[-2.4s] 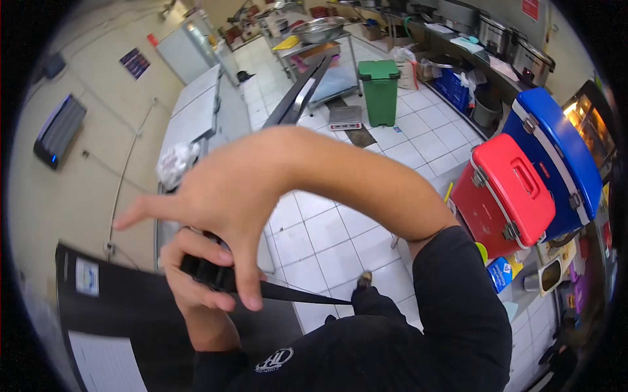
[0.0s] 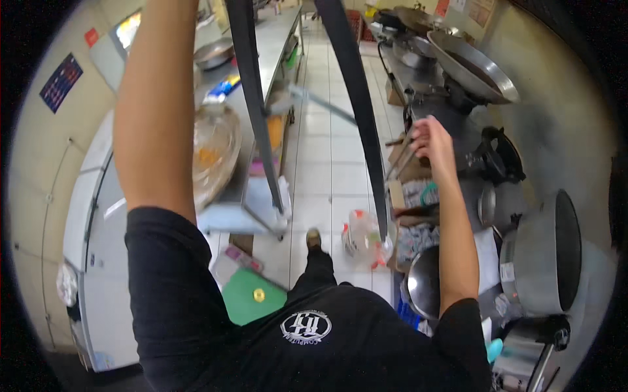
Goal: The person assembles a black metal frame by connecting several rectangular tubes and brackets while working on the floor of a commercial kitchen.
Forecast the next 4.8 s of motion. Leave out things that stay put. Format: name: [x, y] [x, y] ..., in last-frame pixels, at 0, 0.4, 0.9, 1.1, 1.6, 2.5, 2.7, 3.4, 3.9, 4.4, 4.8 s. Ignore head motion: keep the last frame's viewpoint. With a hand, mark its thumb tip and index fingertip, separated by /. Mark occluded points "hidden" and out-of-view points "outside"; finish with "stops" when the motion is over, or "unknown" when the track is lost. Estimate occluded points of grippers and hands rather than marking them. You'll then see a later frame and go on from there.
black metal leg frame: hidden outside outside outside outside outside outside outside [331, 3] [331, 5] [335, 9]
long-handled metal spatula: hidden [411, 41] [412, 54] [419, 55] [408, 3] [425, 21] [431, 25] [420, 18] [417, 20] [414, 25] [413, 52]
right hand: [437, 129]/[423, 134] [406, 56]/[398, 65] [395, 54]/[398, 58] [417, 70]/[423, 72] [416, 12]/[420, 11] [425, 28]/[429, 28] [432, 30]/[436, 31] [429, 19]/[432, 21] [423, 25]/[429, 27] [413, 37]/[419, 37] [411, 61]/[417, 62]

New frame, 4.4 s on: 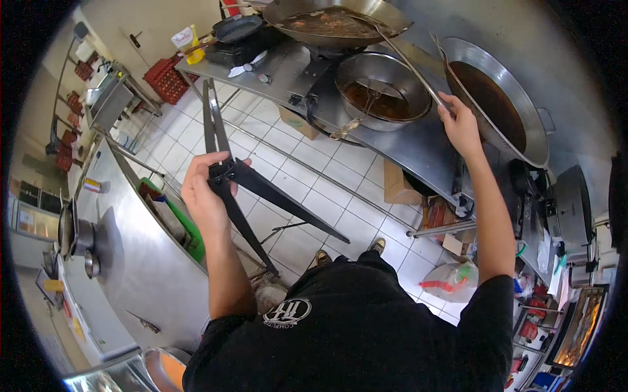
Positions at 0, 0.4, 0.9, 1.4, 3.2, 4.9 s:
black metal leg frame: [226, 171] [248, 173] [332, 240] [426, 291] hidden hidden
long-handled metal spatula: [410, 67] [425, 123] [417, 119] [417, 119] hidden hidden
left hand: [197, 161]/[225, 155] [221, 166]/[227, 136] [296, 242]/[325, 220] [419, 307]/[425, 286] unknown
right hand: [442, 110]/[442, 99] [444, 151]/[445, 141] [399, 223]/[408, 187] [416, 314]/[439, 275] unknown

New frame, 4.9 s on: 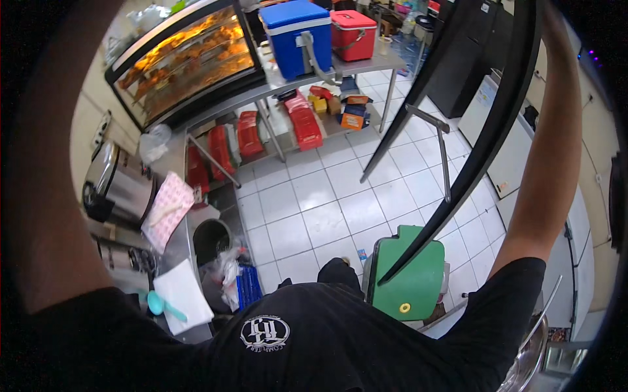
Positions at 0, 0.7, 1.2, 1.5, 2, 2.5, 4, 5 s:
black metal leg frame: [510, 69] [512, 20] [494, 15] [494, 26] [477, 38] [458, 33] [419, 9] [380, 5]

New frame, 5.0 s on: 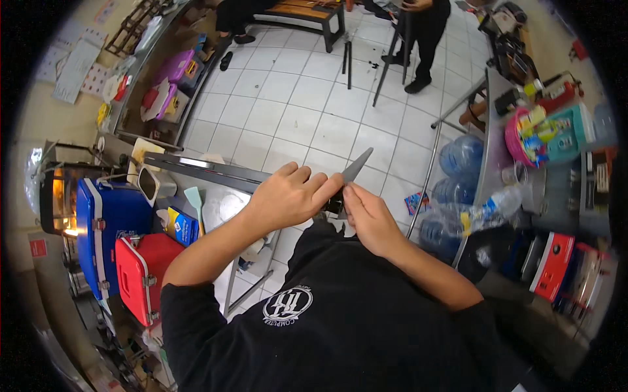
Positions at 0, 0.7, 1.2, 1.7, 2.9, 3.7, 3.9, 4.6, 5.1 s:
black metal leg frame: [336, 191] [278, 53] [263, 27] [259, 18] [252, 20] outside [273, 2] [270, 5] [266, 5]
left hand: [319, 193]/[336, 173] [272, 61]/[269, 40] [257, 32]/[255, 24] [253, 21]/[253, 13] [247, 23]/[249, 16] [270, 1]/outside [266, 3]/[268, 1] [264, 4]/[266, 5] [261, 7]/[262, 4]
right hand: [342, 194]/[345, 204] [284, 47]/[289, 56] [270, 27]/[272, 24] [262, 16]/[266, 20] [255, 19]/[258, 19] [291, 5]/[300, 6] [310, 5]/[312, 8] [314, 7]/[316, 7] outside

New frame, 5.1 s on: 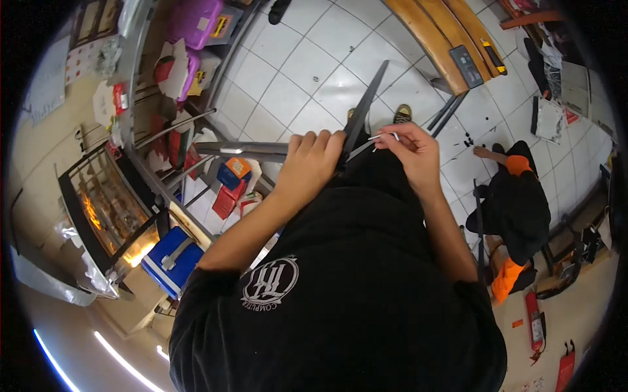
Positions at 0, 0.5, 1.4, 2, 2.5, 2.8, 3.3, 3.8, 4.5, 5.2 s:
black metal leg frame: [343, 152] [332, 149] [345, 155] [340, 151] [342, 146] [342, 148] [344, 148] [346, 152] [344, 155] [330, 159]
small silver hex key: [383, 136] [346, 147] [358, 154] [355, 152] [347, 150] [348, 153] [348, 150] [367, 149] [364, 146] [342, 161]
left hand: [331, 155]/[335, 137] [325, 165]/[326, 134] [332, 152]/[334, 140] [329, 147]/[331, 133] [330, 145]/[332, 131] [332, 146]/[334, 130] [333, 145]/[336, 127] [337, 150]/[343, 131] [330, 155]/[344, 127] [319, 162]/[332, 143]
right hand: [384, 136]/[382, 128] [355, 149]/[355, 143] [354, 158]/[359, 154] [362, 145]/[350, 155] [354, 157]/[359, 149] [354, 146]/[352, 161] [365, 160]/[355, 150] [368, 126]/[365, 129] [363, 121]/[365, 153] [349, 169]/[345, 156]

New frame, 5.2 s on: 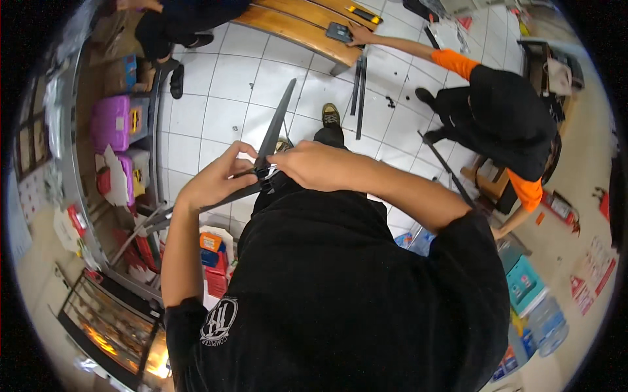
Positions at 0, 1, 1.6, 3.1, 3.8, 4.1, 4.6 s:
black metal leg frame: [263, 171] [278, 168] [276, 166] [265, 163] [264, 158] stops
small silver hex key: [274, 168] [291, 158] [284, 160] [277, 152] [282, 147] [281, 145] [275, 150]
left hand: [255, 180]/[257, 158] [267, 172]/[269, 150] [268, 172]/[269, 150] [262, 176]/[273, 141] [259, 172]/[272, 137] stops
right hand: [282, 170]/[274, 163] [294, 165]/[279, 148] [298, 163]/[288, 157] [285, 141]/[299, 163] [281, 132]/[301, 154] [281, 149]/[290, 135] [276, 144]/[302, 161]

